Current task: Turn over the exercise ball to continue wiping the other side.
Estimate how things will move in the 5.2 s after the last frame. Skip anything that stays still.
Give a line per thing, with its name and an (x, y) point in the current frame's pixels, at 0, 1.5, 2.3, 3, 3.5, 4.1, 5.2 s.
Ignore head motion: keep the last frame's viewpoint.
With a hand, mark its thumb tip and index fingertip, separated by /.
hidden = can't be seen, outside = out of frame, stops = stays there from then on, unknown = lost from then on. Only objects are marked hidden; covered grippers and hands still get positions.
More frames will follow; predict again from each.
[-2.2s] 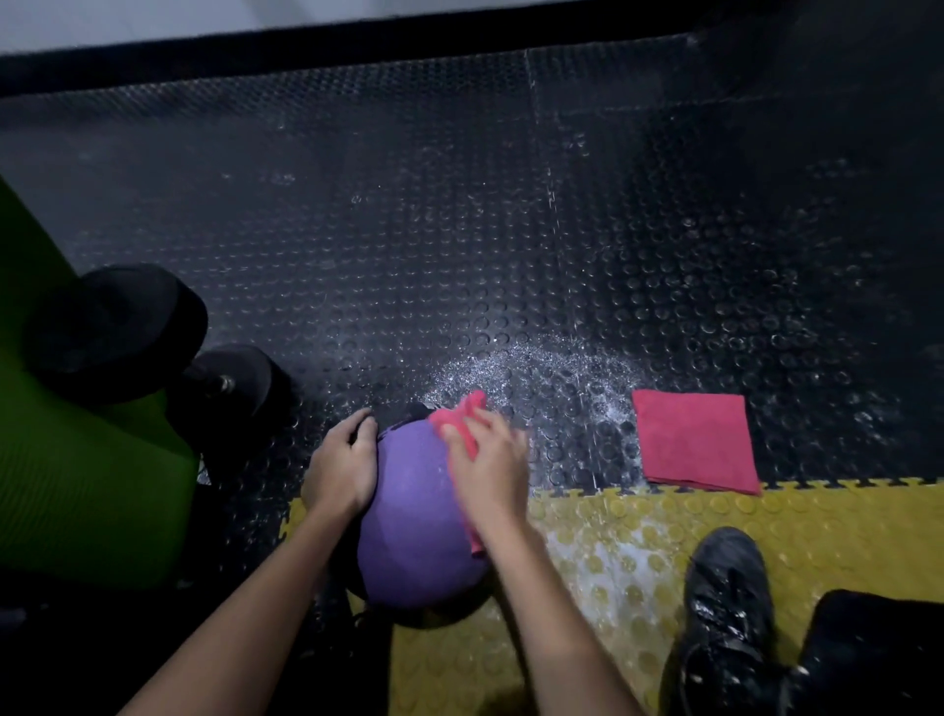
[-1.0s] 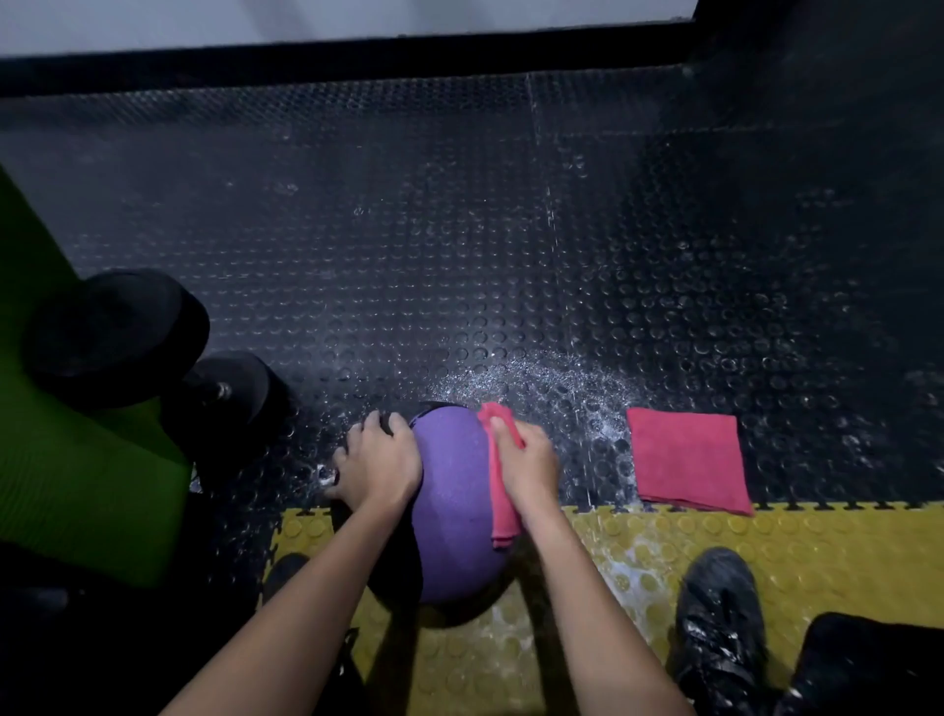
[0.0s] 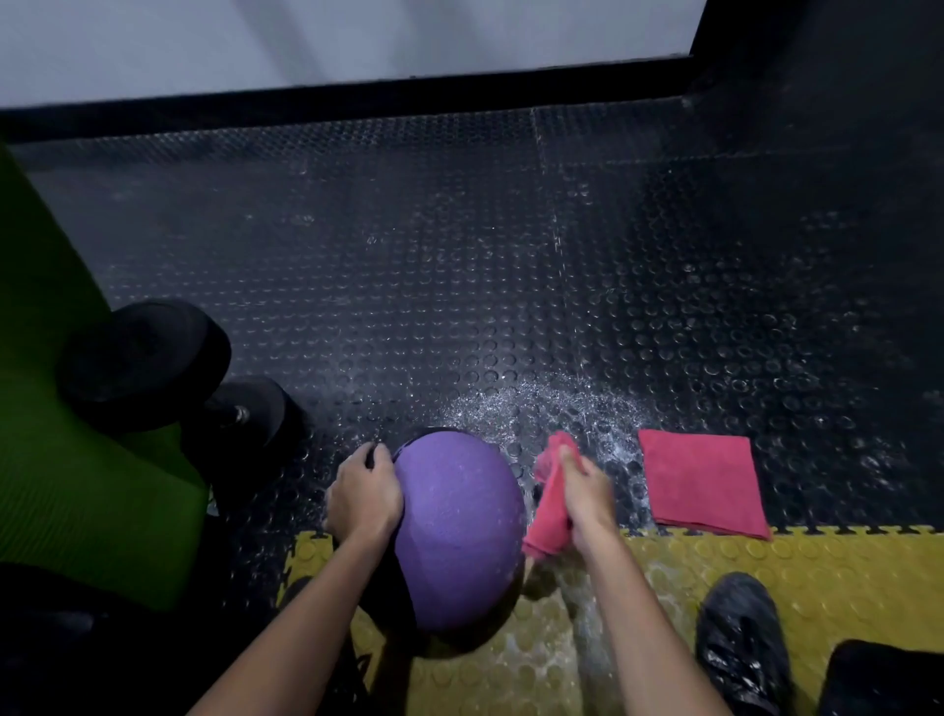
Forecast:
purple and black exercise ball: (432, 528) (448, 577) (456, 577) (482, 563) (490, 561) (489, 566) (485, 573)
crumpled pink cloth: (553, 497) (530, 547) (507, 517) (570, 552) (573, 531) (546, 511) (487, 473)
left hand: (373, 445)/(376, 441) (368, 498)/(375, 504) (404, 481)/(407, 465) (446, 463)/(459, 444) (451, 460)/(456, 441) (444, 469)/(452, 447) (435, 486)/(448, 459)
right hand: (558, 445)/(548, 453) (525, 489)/(514, 503) (492, 473)/(496, 464) (579, 498)/(576, 503) (571, 471)/(570, 480) (541, 477)/(551, 472) (468, 476)/(466, 459)

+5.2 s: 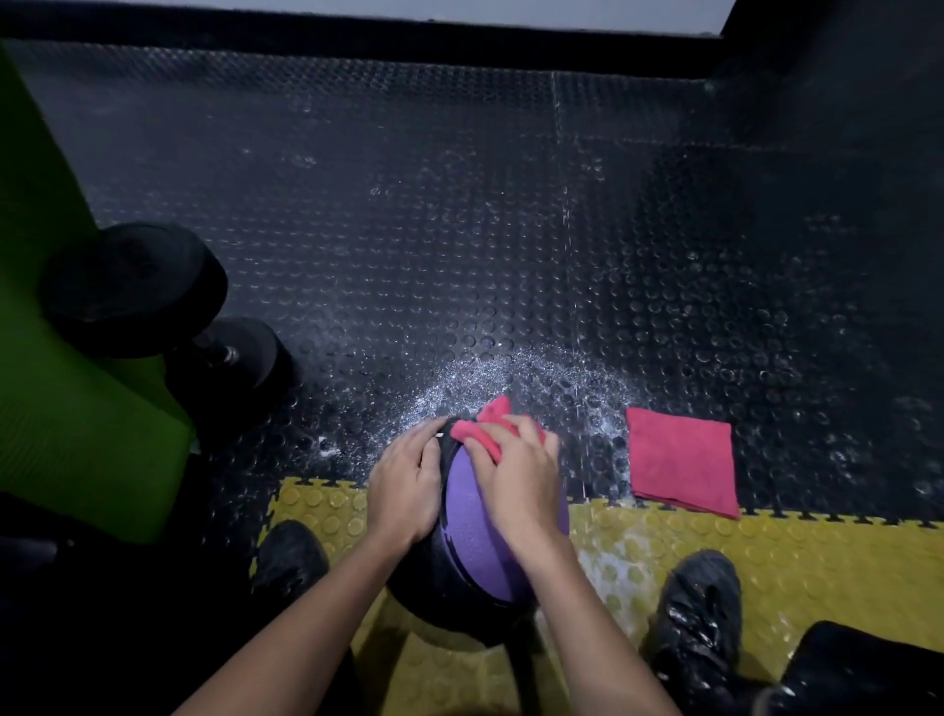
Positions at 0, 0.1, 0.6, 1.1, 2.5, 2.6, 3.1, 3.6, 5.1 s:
purple and black exercise ball: (475, 527) (475, 527) (476, 529) (437, 524) (413, 476) (416, 472) (413, 475) (414, 471) (418, 454)
crumpled pink cloth: (485, 433) (516, 465) (535, 485) (508, 493) (486, 508) (484, 459) (474, 453) (454, 413) (490, 457)
left hand: (433, 440)/(445, 417) (434, 443)/(443, 417) (437, 445)/(447, 418) (370, 424)/(364, 398) (373, 382)/(386, 370) (370, 380)/(381, 368) (354, 393)/(358, 379) (359, 397)/(357, 382) (364, 379)/(357, 366)
right hand: (467, 433)/(464, 417) (499, 420)/(501, 413) (526, 431)/(526, 433) (506, 447)/(508, 436) (504, 463)/(499, 457) (479, 439)/(480, 423) (461, 444)/(467, 423) (435, 421)/(434, 401) (502, 417)/(495, 406)

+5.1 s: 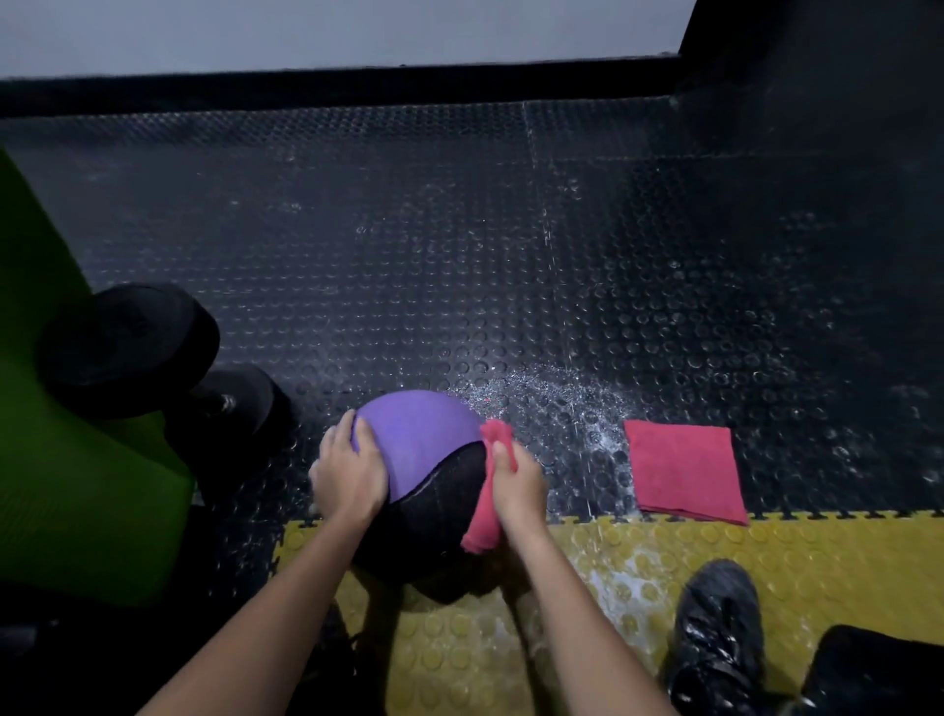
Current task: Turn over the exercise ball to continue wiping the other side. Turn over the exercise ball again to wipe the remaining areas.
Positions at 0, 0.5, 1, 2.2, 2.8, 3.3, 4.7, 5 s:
purple and black exercise ball: (416, 487) (401, 533) (399, 550) (403, 552) (400, 551) (440, 554) (396, 504) (398, 506)
crumpled pink cloth: (488, 484) (477, 535) (490, 543) (434, 468) (472, 494) (554, 554) (462, 467) (450, 447)
left hand: (356, 417)/(350, 404) (349, 445)/(318, 462) (356, 464)/(320, 465) (388, 465)/(349, 452) (385, 460)/(349, 450) (486, 490)/(455, 439) (373, 423)/(354, 410) (387, 425)/(359, 409)
right hand: (497, 442)/(489, 432) (489, 482)/(469, 469) (496, 488)/(485, 480) (422, 477)/(418, 458) (466, 484)/(467, 471) (567, 498)/(563, 499) (447, 484)/(450, 453) (424, 461)/(425, 437)

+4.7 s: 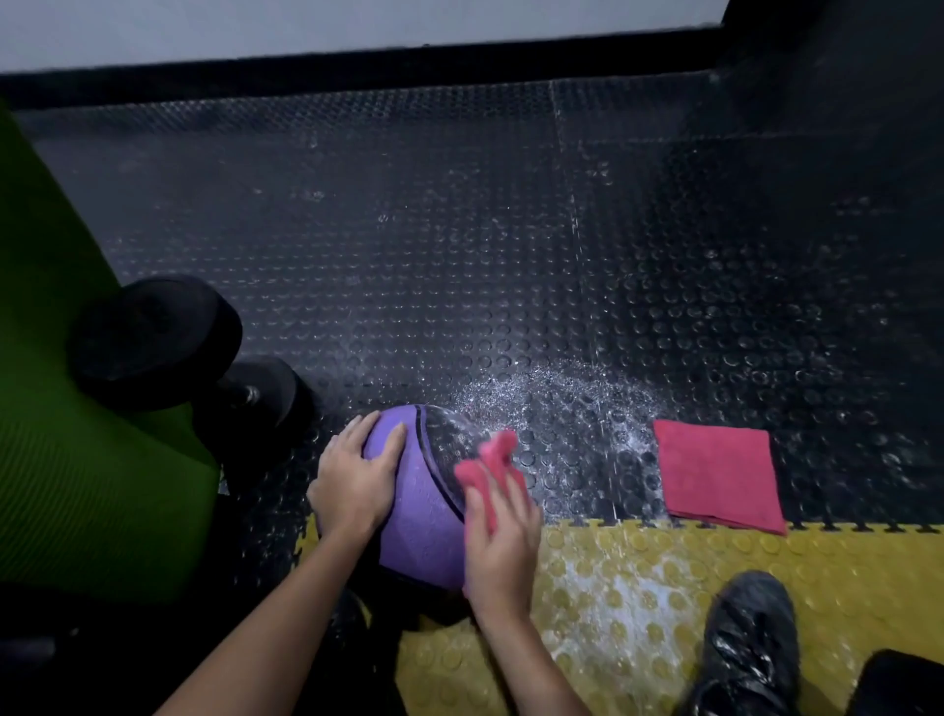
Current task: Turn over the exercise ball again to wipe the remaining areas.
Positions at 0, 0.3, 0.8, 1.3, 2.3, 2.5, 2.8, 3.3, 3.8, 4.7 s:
purple and black exercise ball: (417, 506) (419, 509) (420, 513) (418, 512) (430, 514) (430, 508) (424, 516) (424, 514) (425, 515) (427, 523)
crumpled pink cloth: (485, 472) (474, 451) (478, 459) (540, 554) (500, 494) (465, 459) (543, 568) (465, 497) (457, 511) (463, 505)
left hand: (395, 423)/(375, 408) (409, 426)/(380, 408) (406, 428)/(375, 413) (399, 427)/(370, 413) (403, 430)/(396, 419) (402, 422)/(392, 411) (373, 435)/(370, 422) (384, 436)/(376, 420) (381, 439)/(374, 422) (380, 458)/(368, 434)
right hand: (470, 490)/(473, 457) (447, 467)/(447, 440) (451, 476)/(453, 450) (558, 496)/(561, 491) (495, 485)/(500, 461) (453, 482)/(458, 453) (565, 520)/(567, 516) (476, 460)/(503, 422) (449, 501)/(438, 461) (458, 483)/(452, 453)

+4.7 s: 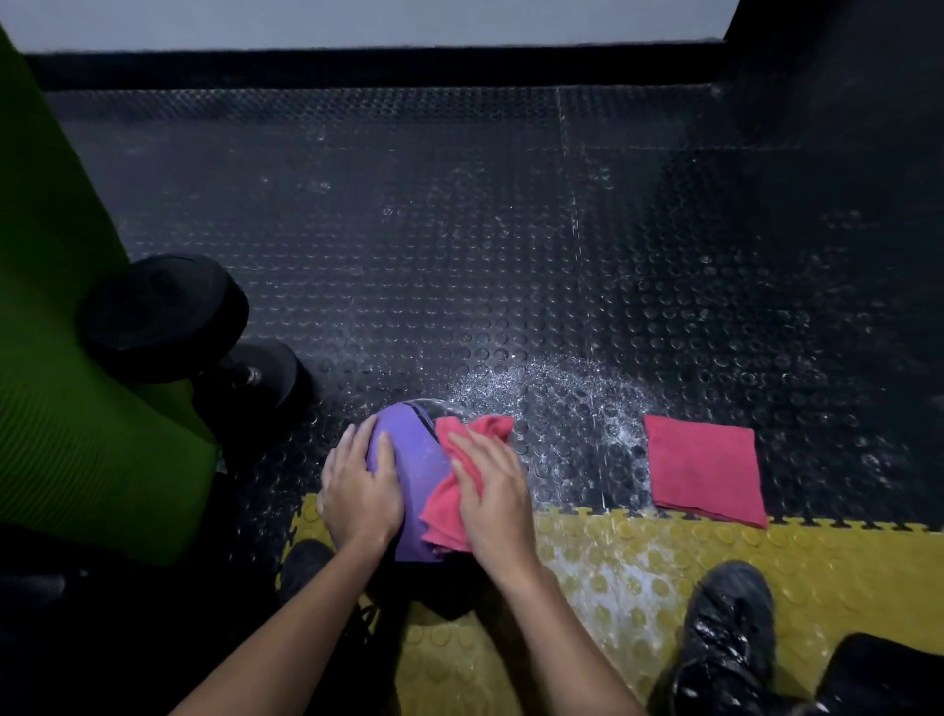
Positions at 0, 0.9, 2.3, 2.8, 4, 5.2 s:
crumpled pink cloth: (457, 480) (447, 496) (443, 466) (474, 485) (465, 460) (504, 502)
left hand: (379, 434)/(368, 412) (366, 429)/(340, 428) (400, 433)/(374, 418) (415, 432)/(390, 414) (416, 434)/(399, 413) (408, 439)/(397, 414)
right hand: (453, 458)/(448, 431) (436, 480)/(429, 450) (433, 441)/(424, 419) (466, 469)/(457, 442) (458, 455)/(443, 446) (507, 477)/(499, 461)

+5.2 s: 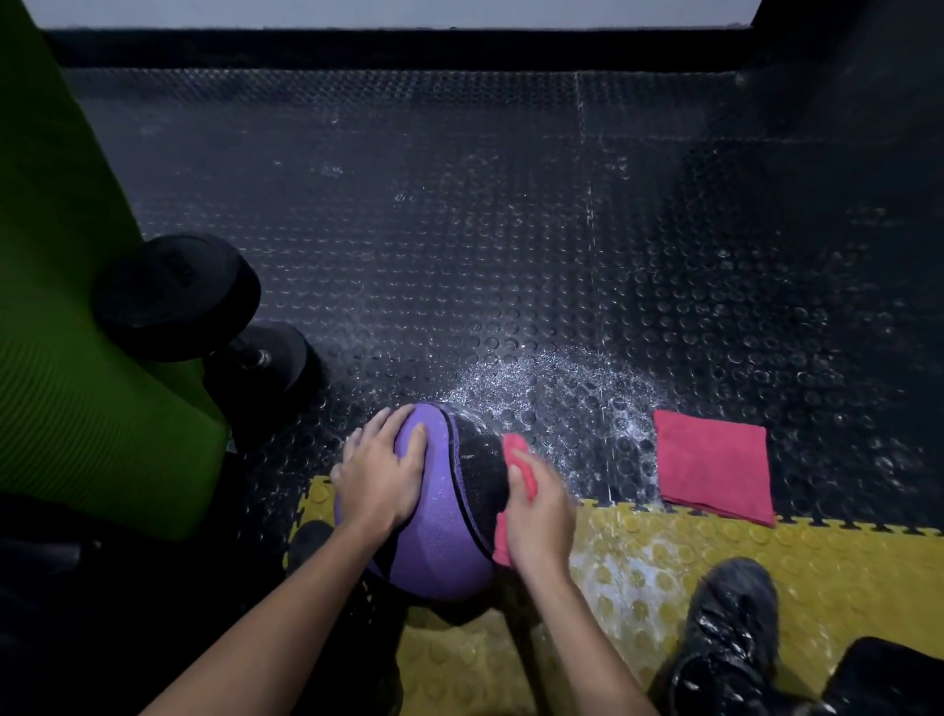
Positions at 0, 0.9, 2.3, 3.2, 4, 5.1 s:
purple and black exercise ball: (429, 502) (434, 509) (451, 514) (422, 494) (409, 468) (413, 466)
crumpled pink cloth: (512, 490) (530, 515) (516, 448) (505, 532) (477, 459) (500, 447)
left hand: (418, 424)/(407, 399) (432, 435)/(423, 406) (477, 450)/(463, 415) (433, 427)/(422, 399) (367, 390)/(352, 383) (363, 397)/(342, 387)
right hand: (516, 465)/(508, 449) (541, 483)/(533, 470) (509, 415)/(498, 406) (523, 496)/(519, 479) (476, 451)/(478, 424) (492, 460)/(497, 434)

